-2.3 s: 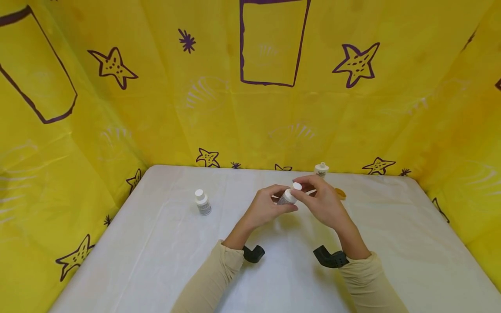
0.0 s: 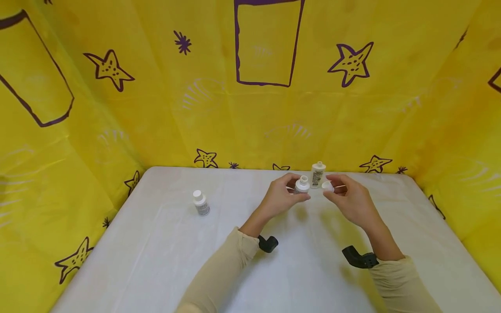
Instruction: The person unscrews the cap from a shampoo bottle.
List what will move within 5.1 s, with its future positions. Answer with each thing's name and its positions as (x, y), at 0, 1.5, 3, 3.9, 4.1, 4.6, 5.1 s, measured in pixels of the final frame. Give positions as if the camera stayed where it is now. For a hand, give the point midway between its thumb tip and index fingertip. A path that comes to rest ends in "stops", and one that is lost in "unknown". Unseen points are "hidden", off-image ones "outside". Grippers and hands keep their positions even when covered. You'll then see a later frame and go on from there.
small white plastic bottle: (301, 188) (315, 197) stops
small white screw cap: (327, 186) (335, 211) hidden (331, 211) stops
left hand: (306, 189) (319, 200) (279, 167) (210, 165) (201, 168) (189, 180) (200, 197)
right hand: (324, 186) (331, 215) (316, 191) (252, 184) (240, 183) (210, 185) (195, 192)

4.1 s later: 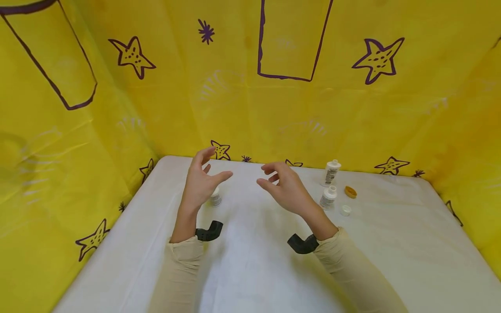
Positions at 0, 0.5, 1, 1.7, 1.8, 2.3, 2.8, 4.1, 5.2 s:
small white plastic bottle: (215, 199) (215, 199) (213, 197) (211, 195) (212, 196) (220, 195) (243, 193) (275, 193) (277, 195)
small white screw cap: (212, 185) (212, 185) (211, 185) (210, 185) (212, 185) (221, 184) (246, 182) (280, 182) (284, 183)
left hand: (219, 159) (205, 171) (214, 188) (214, 197) (215, 198) (223, 196) (247, 195) (280, 194) (283, 198)
right hand: (257, 177) (226, 177) (211, 183) (205, 186) (206, 186) (215, 186) (241, 183) (275, 182) (277, 187)

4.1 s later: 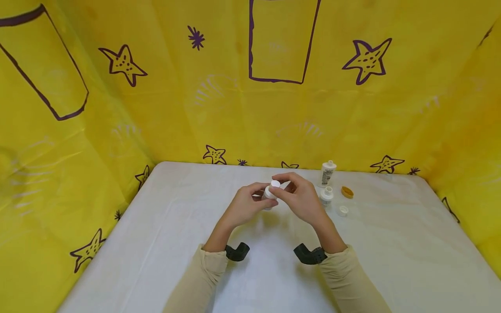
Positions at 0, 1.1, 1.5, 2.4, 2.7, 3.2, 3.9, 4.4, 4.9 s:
small white plastic bottle: (269, 196) (271, 199) (272, 199) (272, 202) (274, 204) stops
small white screw cap: (275, 184) (278, 185) (279, 185) (281, 189) stops
left hand: (275, 197) (278, 200) (278, 201) (279, 206) stops
right hand: (269, 185) (271, 189) (271, 191) (274, 192) (277, 193) (276, 196) (277, 194) (273, 194) (278, 189)

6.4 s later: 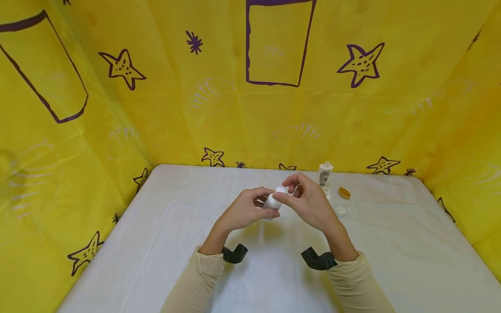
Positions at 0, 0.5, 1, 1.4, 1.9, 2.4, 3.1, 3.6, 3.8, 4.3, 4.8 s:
small white screw cap: (280, 190) (280, 191) (278, 191) (282, 191) (281, 192) (280, 191) (281, 192) (282, 191) (284, 193) (284, 194) (295, 185)
right hand: (278, 193) (274, 195) (272, 191) (275, 194) (273, 195) (272, 191) (275, 194) (275, 191) (276, 194) (275, 198) (290, 186)

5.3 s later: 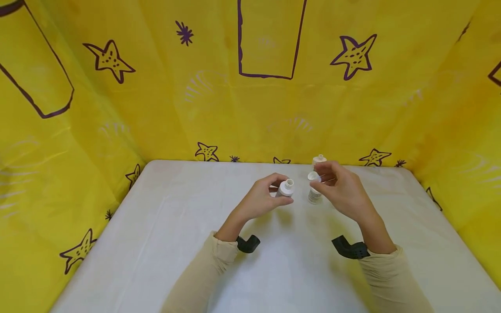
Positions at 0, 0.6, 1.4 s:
small white plastic bottle: (285, 190) (301, 196) (308, 209)
small white screw cap: (314, 177) (332, 201) (328, 219)
left hand: (290, 193) (306, 201) (313, 211)
right hand: (312, 177) (326, 203) (324, 222)

